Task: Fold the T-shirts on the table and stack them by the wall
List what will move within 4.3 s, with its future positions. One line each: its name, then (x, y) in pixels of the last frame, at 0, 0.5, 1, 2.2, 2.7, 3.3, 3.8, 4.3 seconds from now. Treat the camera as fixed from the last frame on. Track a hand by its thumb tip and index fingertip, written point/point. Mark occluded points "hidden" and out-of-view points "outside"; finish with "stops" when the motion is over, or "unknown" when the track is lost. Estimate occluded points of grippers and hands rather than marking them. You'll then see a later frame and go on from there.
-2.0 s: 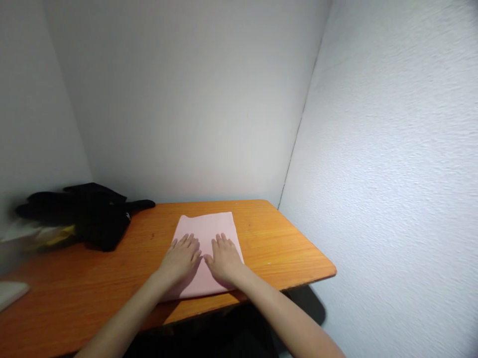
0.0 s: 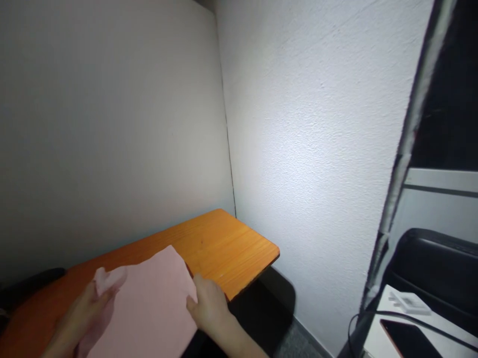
pink T-shirt: (142, 306) (231, 260) (238, 249) (224, 234) stops
black printed T-shirt: (30, 287) (30, 287) (30, 287) (30, 287) outside outside (6, 331) outside
right hand: (191, 300)/(194, 289) (260, 244)/(263, 239) (270, 242)/(270, 236) unknown

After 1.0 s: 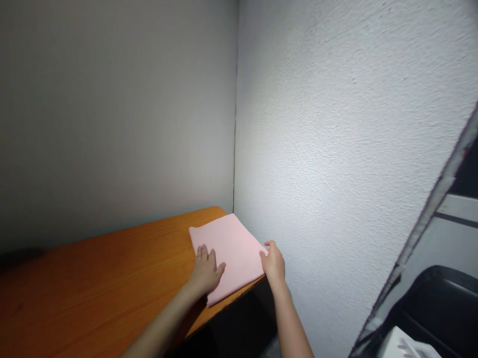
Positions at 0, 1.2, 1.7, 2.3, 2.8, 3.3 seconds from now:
pink T-shirt: (230, 255) (217, 236) stops
black printed T-shirt: (19, 258) (19, 258) outside outside outside outside
left hand: (223, 264)/(212, 252) outside outside outside/(24, 305) outside outside

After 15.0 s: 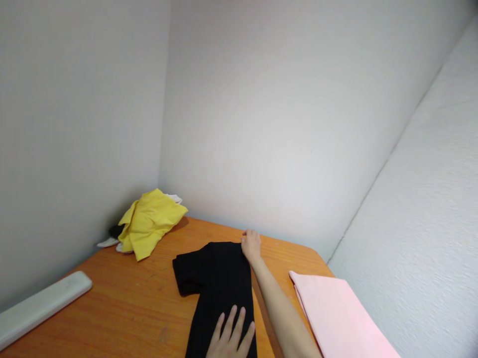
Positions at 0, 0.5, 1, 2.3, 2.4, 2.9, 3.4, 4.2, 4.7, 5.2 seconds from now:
black printed T-shirt: (220, 290) (217, 286) (218, 302) (216, 300) (216, 300) (218, 298) (220, 300) (226, 301) (222, 310) (219, 313)
left hand: (251, 354)/(255, 325) (232, 312)/(233, 323) (185, 254)/(180, 256) (182, 252)/(178, 255) (182, 253)/(178, 255) (188, 244)/(185, 248) (212, 240)/(210, 242) (211, 263)/(216, 261) (205, 276)/(212, 270) (203, 284)/(205, 279)
right hand: (241, 238)/(239, 237) (209, 268)/(207, 251) (211, 267)/(209, 248) (202, 276)/(209, 254) (199, 283)/(208, 256) (198, 284)/(212, 250) (198, 293)/(213, 249) (227, 260)/(227, 255) (217, 290)/(215, 271) (216, 279)/(214, 273)

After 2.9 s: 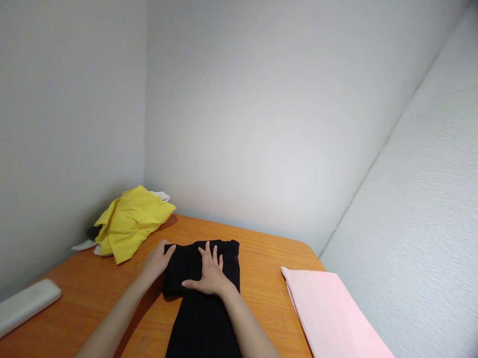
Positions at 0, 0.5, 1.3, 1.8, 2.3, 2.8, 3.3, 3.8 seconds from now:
black printed T-shirt: (205, 301) (207, 303) (212, 306) (206, 316) (203, 321) (199, 326) (211, 339) (211, 339)
left hand: (174, 245)/(171, 248) (200, 239)/(198, 242) (198, 264)/(204, 261) (191, 279)/(199, 272) (189, 287)/(192, 281) (185, 292)/(181, 292) (184, 332)/(181, 315) (202, 349)/(211, 308)
right hand: (184, 287)/(200, 249) (183, 297)/(201, 249) (216, 260)/(216, 255) (203, 293)/(202, 272) (203, 281)/(201, 274) (198, 313)/(199, 286) (209, 346)/(212, 299) (219, 282)/(229, 260)

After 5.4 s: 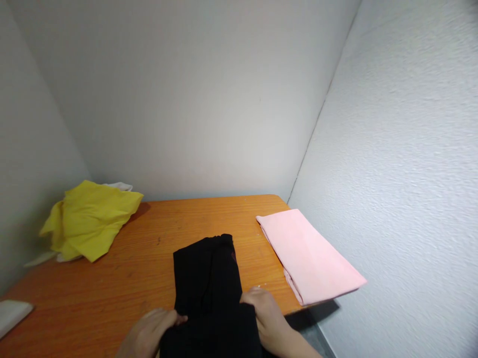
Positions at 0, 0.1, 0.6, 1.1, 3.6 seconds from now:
black printed T-shirt: (209, 300) (208, 286) (206, 284) (204, 268) (313, 262)
left hand: (175, 323)/(185, 315) (178, 301)/(184, 305) (180, 276)/(175, 273) (199, 284)/(200, 257) (296, 251)/(283, 231)
right hand: (240, 304)/(235, 318) (234, 281)/(235, 301) (232, 263)/(238, 269) (206, 283)/(212, 255) (343, 265)/(345, 258)

